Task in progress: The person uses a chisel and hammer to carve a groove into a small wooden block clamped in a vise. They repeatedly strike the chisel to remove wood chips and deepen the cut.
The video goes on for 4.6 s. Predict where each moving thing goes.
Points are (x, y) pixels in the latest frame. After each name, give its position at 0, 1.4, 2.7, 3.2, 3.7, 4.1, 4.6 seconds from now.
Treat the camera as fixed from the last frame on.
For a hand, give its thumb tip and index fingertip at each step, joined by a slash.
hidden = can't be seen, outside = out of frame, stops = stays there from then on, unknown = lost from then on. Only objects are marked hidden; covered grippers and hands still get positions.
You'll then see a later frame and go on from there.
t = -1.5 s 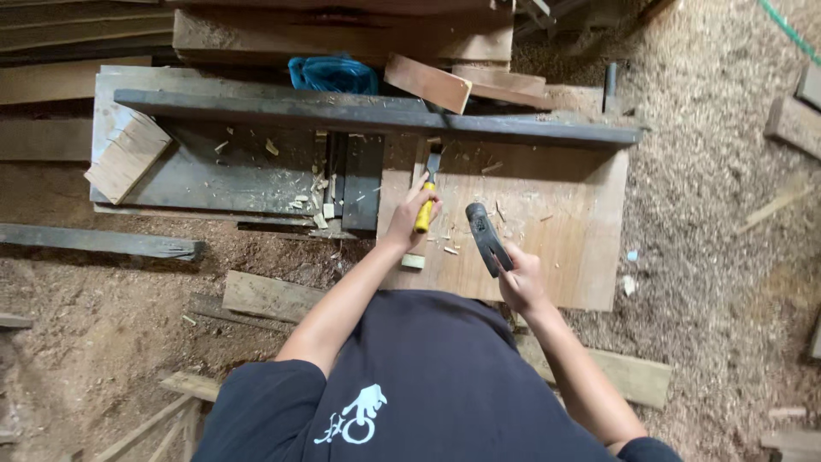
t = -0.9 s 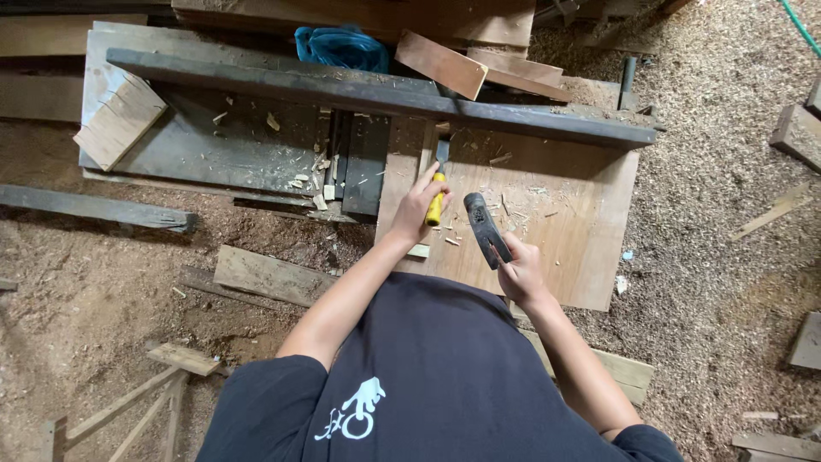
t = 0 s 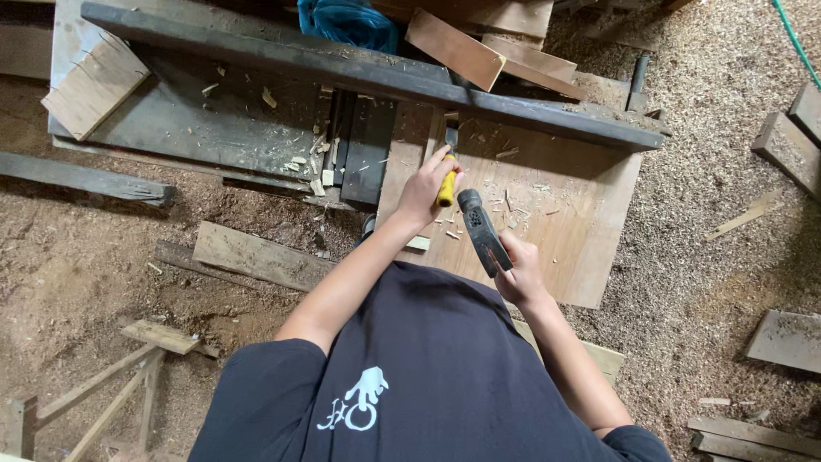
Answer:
yellow-handled chisel: (449, 164) (449, 170) (451, 168) (443, 180) (447, 174) (439, 180) (448, 172)
claw hammer: (486, 236) (472, 271) (458, 250) (481, 248) (489, 245) (481, 252) (478, 249)
left hand: (460, 178)/(455, 172) (458, 181)/(455, 171) (460, 176)/(455, 169) (447, 194)/(448, 184) (458, 195)/(453, 184) (453, 197)/(446, 186) (462, 178)/(455, 173)
right hand: (485, 246)/(492, 250) (475, 275)/(498, 261) (470, 258)/(489, 250) (492, 260)/(506, 260) (499, 258)/(511, 264) (489, 264)/(501, 270) (484, 260)/(495, 264)

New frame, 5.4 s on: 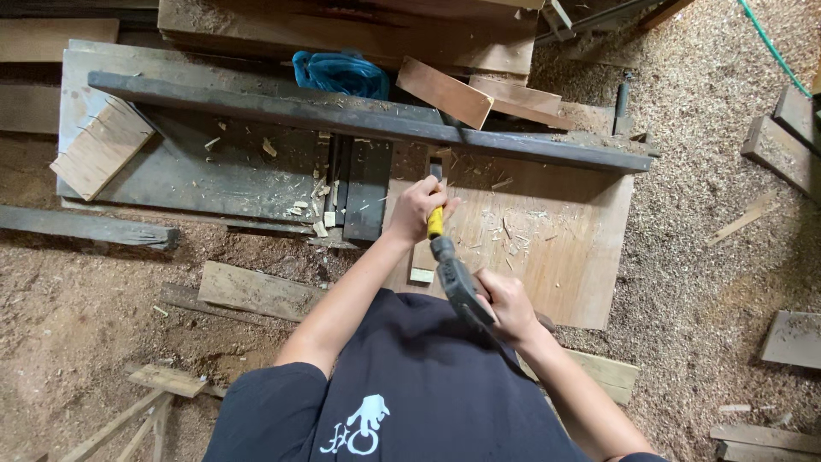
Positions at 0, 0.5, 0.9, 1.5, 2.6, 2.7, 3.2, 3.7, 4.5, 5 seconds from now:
claw hammer: (463, 285) (456, 271) (463, 292) (458, 292) (476, 277) (475, 276) (459, 267) (460, 281) (450, 265) (464, 290)
left hand: (458, 202)/(439, 207) (454, 192)/(441, 203) (450, 190)/(439, 199) (450, 186)/(438, 196) (453, 194)/(442, 206) (454, 194)/(442, 206) (453, 192)/(442, 203) stops
right hand: (467, 292)/(476, 290) (470, 279)/(480, 280) (465, 294)/(473, 288) (458, 295)/(468, 290) (477, 287)/(486, 289) (474, 285)/(481, 285) (472, 284)/(477, 282) (462, 289)/(476, 288) (464, 275)/(475, 281) (464, 297)/(475, 286)

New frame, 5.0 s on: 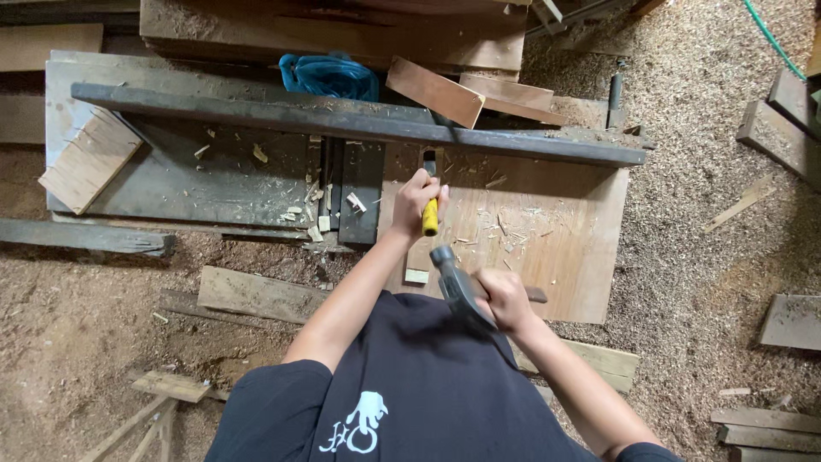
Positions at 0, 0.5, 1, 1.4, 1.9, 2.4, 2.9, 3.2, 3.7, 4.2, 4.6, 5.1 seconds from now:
claw hammer: (462, 289) (449, 285) (442, 280) (453, 281) (465, 271) (445, 273) (453, 271) (446, 272) (447, 277) (437, 265) (450, 274) (452, 274)
left hand: (446, 186)/(436, 193) (444, 185)/(435, 193) (443, 186)/(434, 193) (441, 218)/(425, 218) (444, 191)/(435, 196) (445, 186)/(435, 193) (442, 191)/(432, 198) (443, 193)/(430, 199) (443, 192)/(431, 198) (442, 192)/(431, 198) (442, 205)/(435, 206) (447, 198)/(437, 205)
right hand: (462, 297)/(473, 284) (457, 293)/(467, 289) (454, 295)/(465, 289) (455, 292)/(473, 295) (468, 281)/(481, 287) (451, 278)/(466, 279) (456, 281)/(467, 287) (453, 282)/(464, 282) (451, 285)/(465, 287) (452, 279)/(460, 279) (455, 286)/(467, 289) (456, 287)/(469, 287)

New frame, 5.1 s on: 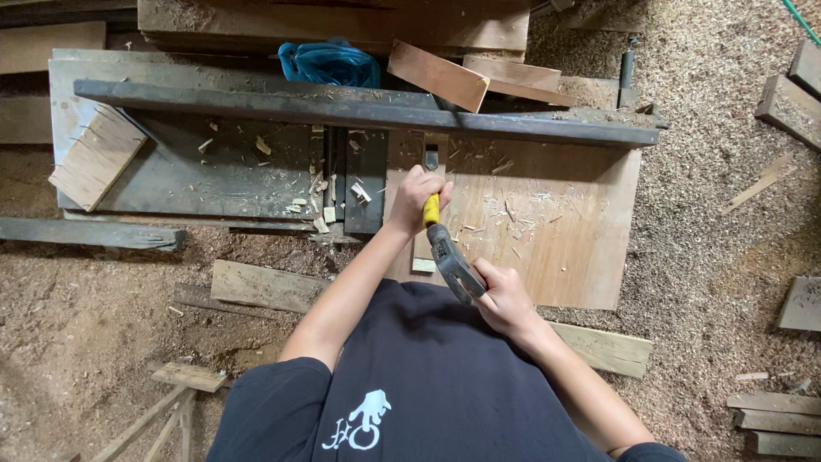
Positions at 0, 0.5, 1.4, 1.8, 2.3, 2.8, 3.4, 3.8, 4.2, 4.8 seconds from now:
left hand: (450, 187)/(440, 194) (454, 176)/(442, 189) (453, 180)/(445, 190) (461, 198)/(453, 199) (459, 189)/(446, 196) (456, 176)/(441, 186) (450, 202)/(438, 205) (449, 192)/(440, 197) (451, 177)/(438, 186) (453, 204)/(447, 206)

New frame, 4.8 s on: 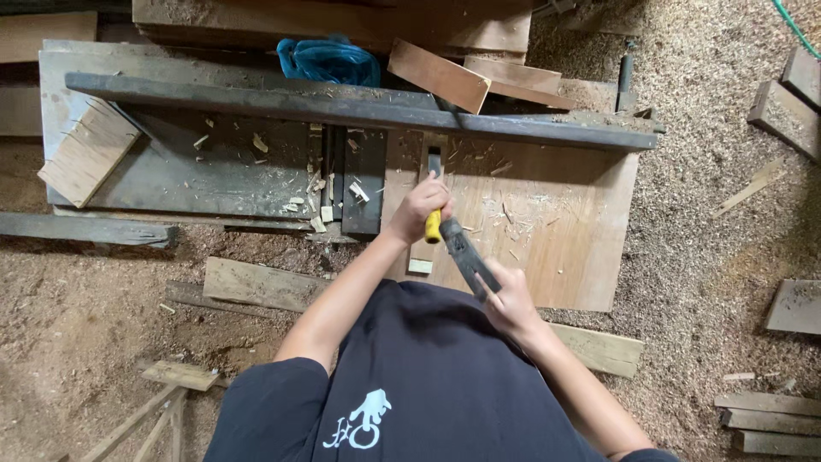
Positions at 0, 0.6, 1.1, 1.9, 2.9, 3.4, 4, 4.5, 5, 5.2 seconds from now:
yellow-handled chisel: (434, 196) (436, 190) stops
claw hammer: (470, 259) (459, 269) (464, 268) (442, 271) (461, 274) (476, 278) (476, 276) (473, 287) (468, 280) (450, 263)
left hand: (452, 204)/(446, 206) (456, 192)/(445, 196) (460, 189)/(448, 193) (454, 201)/(445, 204) (460, 189)/(450, 194) (464, 186)/(453, 194) (462, 182)/(451, 190) (459, 180)/(449, 187) (460, 182)/(449, 189) (457, 187)/(448, 192)
right hand: (473, 271)/(478, 277) (463, 278)/(472, 283) (467, 279)/(478, 282) (451, 280)/(462, 283) (464, 284)/(477, 284) (474, 287)/(485, 287) (468, 279)/(474, 278) (467, 285)/(478, 285) (465, 283)/(479, 281) (463, 276)/(474, 278)

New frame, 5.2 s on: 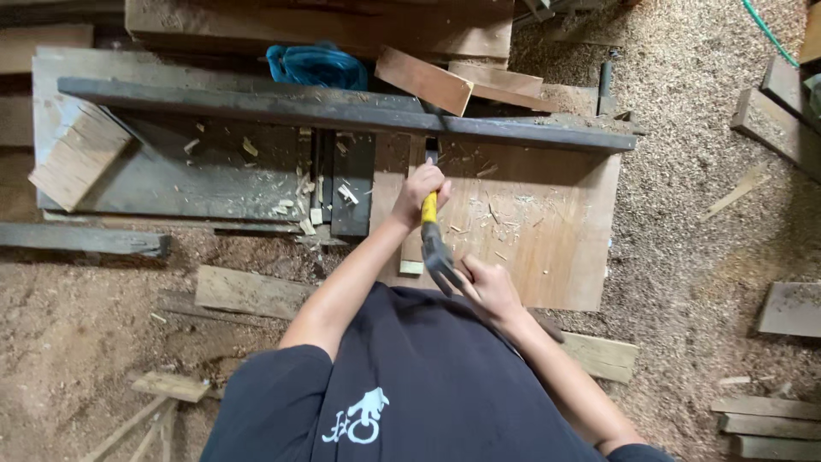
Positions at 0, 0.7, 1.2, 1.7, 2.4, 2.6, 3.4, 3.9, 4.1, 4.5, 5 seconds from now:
yellow-handled chisel: (430, 184) (440, 203) (437, 184) (414, 202) (404, 252) (402, 266) (433, 276) (446, 256) (441, 247) (407, 234) (414, 233)
claw hammer: (441, 259) (479, 250) (469, 252) (467, 249) (480, 243) (484, 243) (480, 252) (488, 251) (487, 247) (473, 219) (456, 205)
left hand: (448, 185)/(438, 190) (454, 211)/(450, 212) (459, 188)/(447, 189) (435, 204)/(427, 205) (431, 244)/(418, 248) (431, 262)/(418, 264) (456, 274)/(442, 275) (471, 262)/(453, 250) (464, 265)/(447, 239) (426, 229)/(415, 235) (433, 232)/(425, 235)
right hand: (454, 272)/(466, 274) (482, 262)/(488, 265) (473, 264)/(482, 268) (472, 260)/(478, 263) (486, 256)/(488, 260) (489, 256)/(487, 255) (485, 268)/(492, 274) (491, 264)/(492, 268) (490, 259)/(491, 264) (471, 227)/(473, 244) (455, 214)/(461, 237)

